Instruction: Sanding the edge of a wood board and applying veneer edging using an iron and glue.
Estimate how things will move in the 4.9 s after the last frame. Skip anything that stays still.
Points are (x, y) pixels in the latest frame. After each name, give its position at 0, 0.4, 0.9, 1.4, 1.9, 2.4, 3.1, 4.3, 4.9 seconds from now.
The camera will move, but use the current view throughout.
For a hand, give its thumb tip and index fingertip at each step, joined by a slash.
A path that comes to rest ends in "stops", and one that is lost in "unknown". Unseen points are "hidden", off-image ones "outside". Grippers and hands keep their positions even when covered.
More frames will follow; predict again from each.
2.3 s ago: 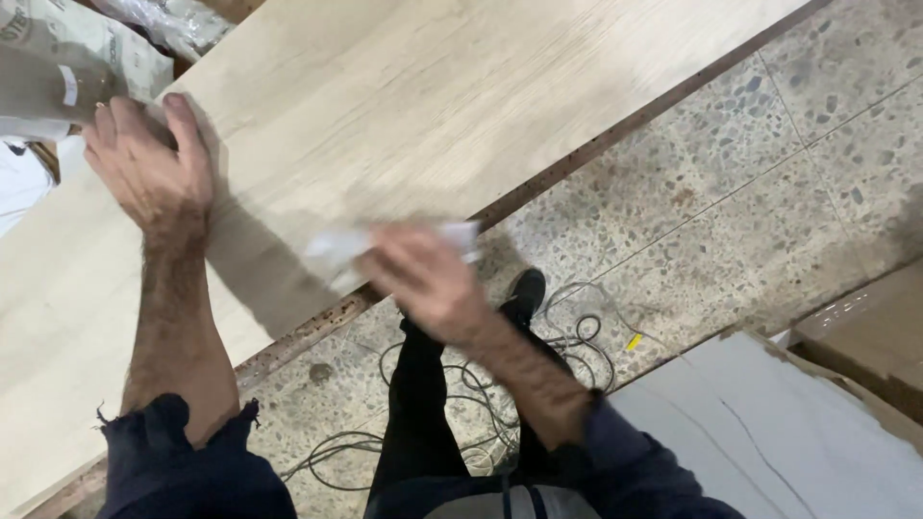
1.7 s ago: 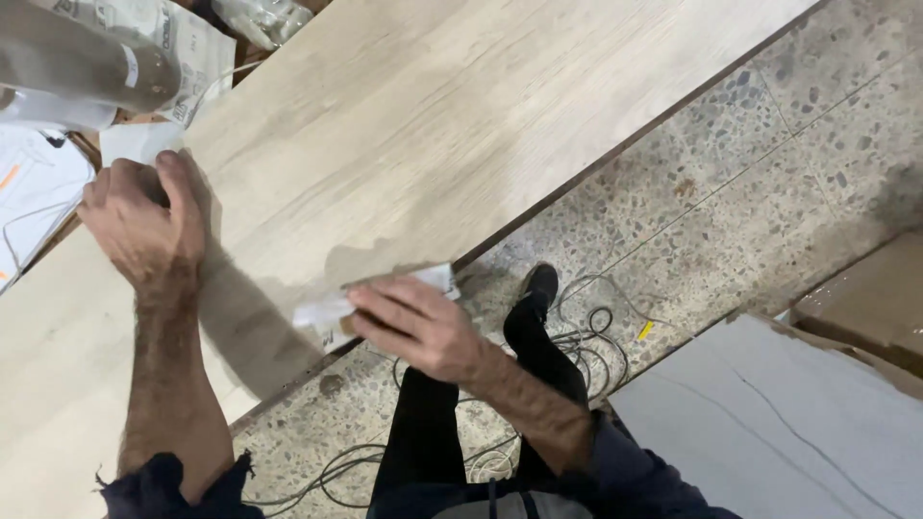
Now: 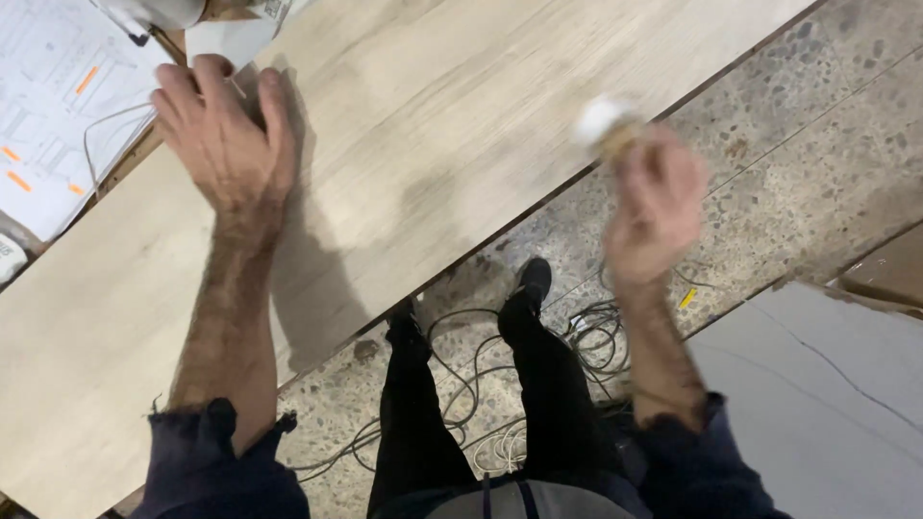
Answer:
small wooden sanding block: (627, 144) (347, 332) (371, 314) (346, 344) (329, 365) (307, 377) (486, 276) (277, 373) (142, 457)
short folded white sandpaper strip: (609, 124) (326, 324) (354, 300) (320, 334) (309, 355) (293, 366) (469, 254) (256, 353) (125, 448)
left hand: (244, 88)/(226, 102) (177, 142)/(177, 170) (172, 123)/(177, 151) (181, 133)/(181, 153) (165, 170)/(166, 197) (166, 160)/(171, 179) (93, 241)/(81, 239) (58, 273)/(59, 288) (44, 283)/(53, 289)
right hand: (615, 168)/(619, 146) (357, 318)/(352, 308) (378, 298)/(373, 290) (361, 325)/(351, 318) (346, 340)/(339, 324) (322, 358)/(313, 350) (463, 285)/(459, 279) (269, 377)/(261, 366) (143, 452)/(133, 446)

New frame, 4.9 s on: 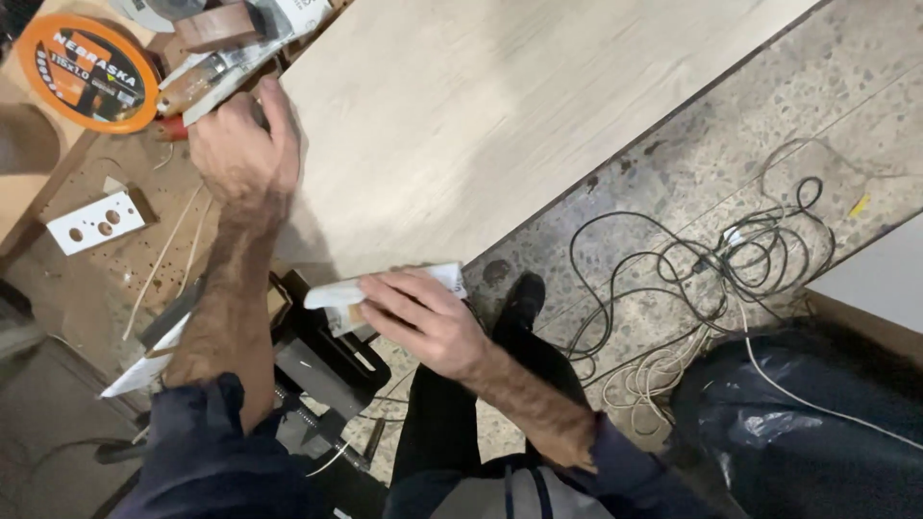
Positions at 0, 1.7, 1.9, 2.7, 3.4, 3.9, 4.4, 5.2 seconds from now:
small wooden sanding block: (387, 303) (446, 259) (378, 381) (442, 322) (539, 201) (381, 361) (415, 316) (627, 156)
short folded white sandpaper strip: (368, 291) (427, 223) (354, 356) (426, 298) (517, 179) (360, 348) (389, 304) (605, 133)
left hand: (271, 79)/(260, 106) (276, 127)/(271, 151) (282, 126)/(275, 158) (280, 102)/(274, 135) (275, 100)/(271, 127) (283, 101)/(269, 126) (267, 109)/(263, 142) (238, 138)/(239, 159)
right hand: (384, 299)/(379, 287) (421, 275)/(431, 251) (371, 368)/(371, 373) (479, 338)/(470, 361) (593, 226)/(548, 208) (392, 348)/(393, 318) (408, 310)/(407, 291) (610, 165)/(609, 151)

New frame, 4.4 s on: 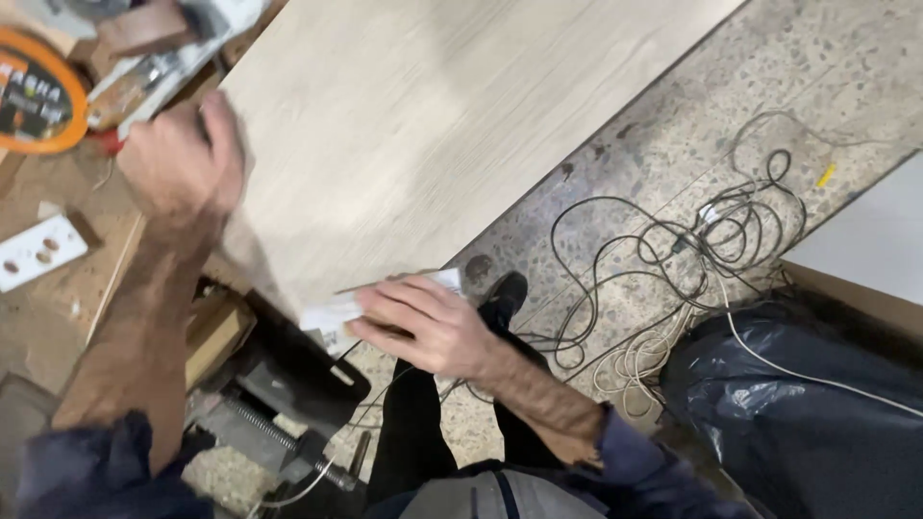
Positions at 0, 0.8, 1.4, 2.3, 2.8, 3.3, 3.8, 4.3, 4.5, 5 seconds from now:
small wooden sanding block: (382, 317) (595, 133) (610, 256) (715, 286) (651, 281) (523, 271) (307, 260) (330, 180) (326, 171) (339, 175)
short folded white sandpaper strip: (353, 306) (570, 109) (569, 262) (677, 287) (608, 271) (462, 238) (285, 230) (331, 155) (327, 143) (336, 149)
left hand: (206, 103)/(208, 140) (178, 137)/(185, 160) (178, 220)/(171, 252) (413, 246)/(350, 206) (420, 299)/(394, 255) (482, 292)/(493, 231) (302, 251)/(300, 250) (337, 185)/(325, 183) (332, 172)/(319, 166) (346, 173)/(326, 169)
right hand: (375, 311)/(373, 290) (578, 144)/(576, 129) (621, 262)/(588, 231) (704, 294)/(709, 225) unknown

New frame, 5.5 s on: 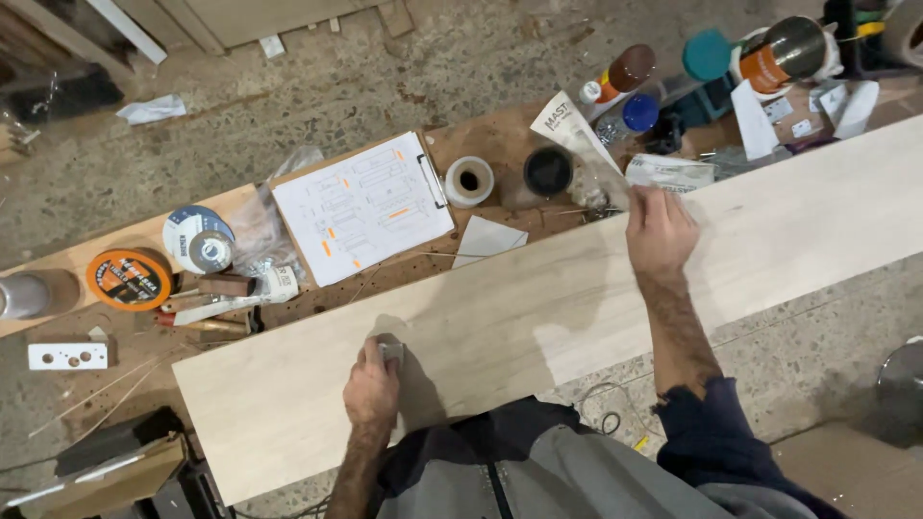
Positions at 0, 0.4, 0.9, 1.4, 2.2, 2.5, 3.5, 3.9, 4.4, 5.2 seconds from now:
long pale wood board: (598, 296) (598, 296) (585, 298) (618, 284) (583, 302) stops
small wooden sanding block: (387, 360) (387, 370) (370, 379) (372, 380) (348, 377) (346, 378) (342, 412) (357, 420) (356, 402) (396, 468)
short folded white sandpaper strip: (391, 352) (394, 359) (376, 370) (379, 369) (357, 368) (353, 369) (346, 399) (355, 409) (358, 387) (393, 380)
long folded white sandpaper strip: (252, 293) (252, 293) (252, 293) (252, 293) (252, 293) (252, 293) (228, 300) (326, 284) (414, 348) (395, 493)
large stained white sandpaper sheet: (580, 144) (558, 241) (358, 257) stops
small white printed sandpaper sheet: (487, 241) (487, 241) (487, 241) (487, 241) (487, 241) (419, 236) (488, 256) stops
left hand: (395, 360)/(377, 338) (398, 360)/(385, 344) (383, 374)/(368, 360) (386, 367)/(368, 355) (362, 365)/(337, 351) (357, 368)/(332, 354) (353, 396)/(326, 378) (353, 386)/(337, 371) (367, 387)/(337, 375) (400, 481)/(376, 447)
right hand: (631, 194)/(638, 191) (631, 276)/(627, 282) (455, 298)/(474, 262) (463, 308)/(473, 264) (416, 265)/(405, 257) (398, 244)/(400, 231) (265, 278)/(268, 267) (386, 287)/(391, 274) (454, 398)/(460, 383) (480, 502)/(492, 504)

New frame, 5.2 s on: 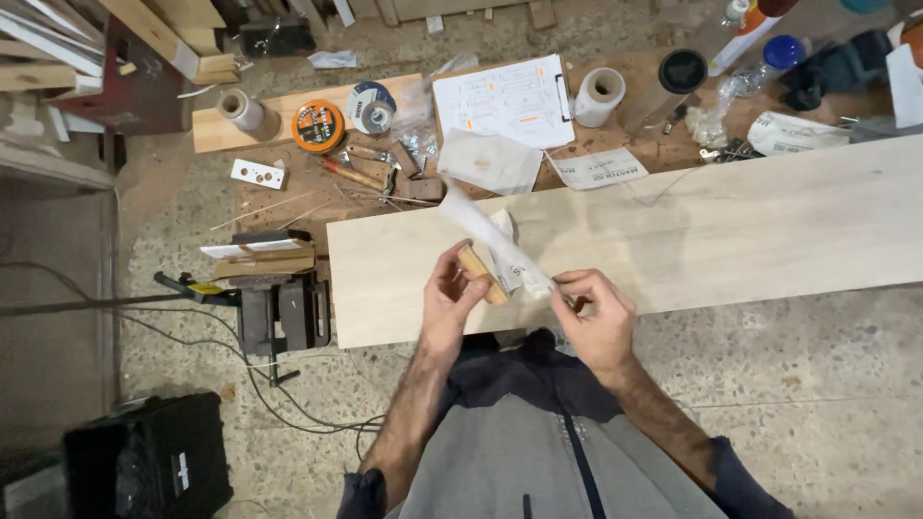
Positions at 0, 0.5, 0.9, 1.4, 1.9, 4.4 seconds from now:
small wooden sanding block: (482, 274) (519, 284) (551, 283) (548, 280) (463, 369) (329, 344)
long folded white sandpaper strip: (493, 241) (508, 253) (542, 249) (545, 283) (471, 372) (343, 343)
left hand: (484, 280)/(469, 256) (530, 271)/(512, 247) (523, 274)/(530, 268) (544, 303)/(521, 253) (417, 376)/(426, 319) unknown
right hand: (554, 292)/(566, 291) (562, 330)/(571, 314) (545, 330)/(565, 280) (565, 300)/(553, 284) (453, 372)/(464, 366) (347, 345)/(361, 335)

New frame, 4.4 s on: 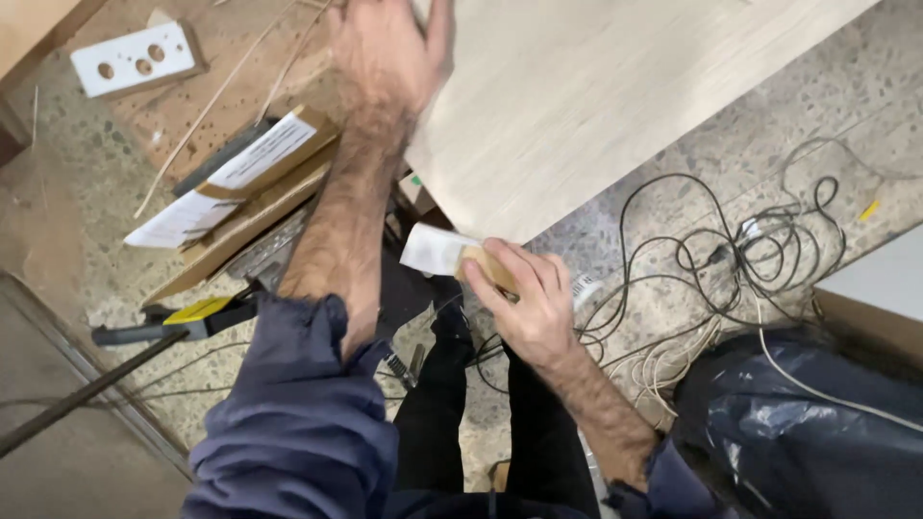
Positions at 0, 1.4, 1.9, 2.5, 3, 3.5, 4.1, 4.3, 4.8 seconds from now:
small wooden sanding block: (490, 270) (697, 114) (748, 63) outside outside outside outside outside outside
long folded white sandpaper strip: (476, 261) (697, 111) (758, 56) outside outside outside outside outside outside
right hand: (519, 254)/(537, 222) (738, 92)/(735, 77) (752, 60)/(762, 40) (828, 9)/outside outside outside outside outside outside

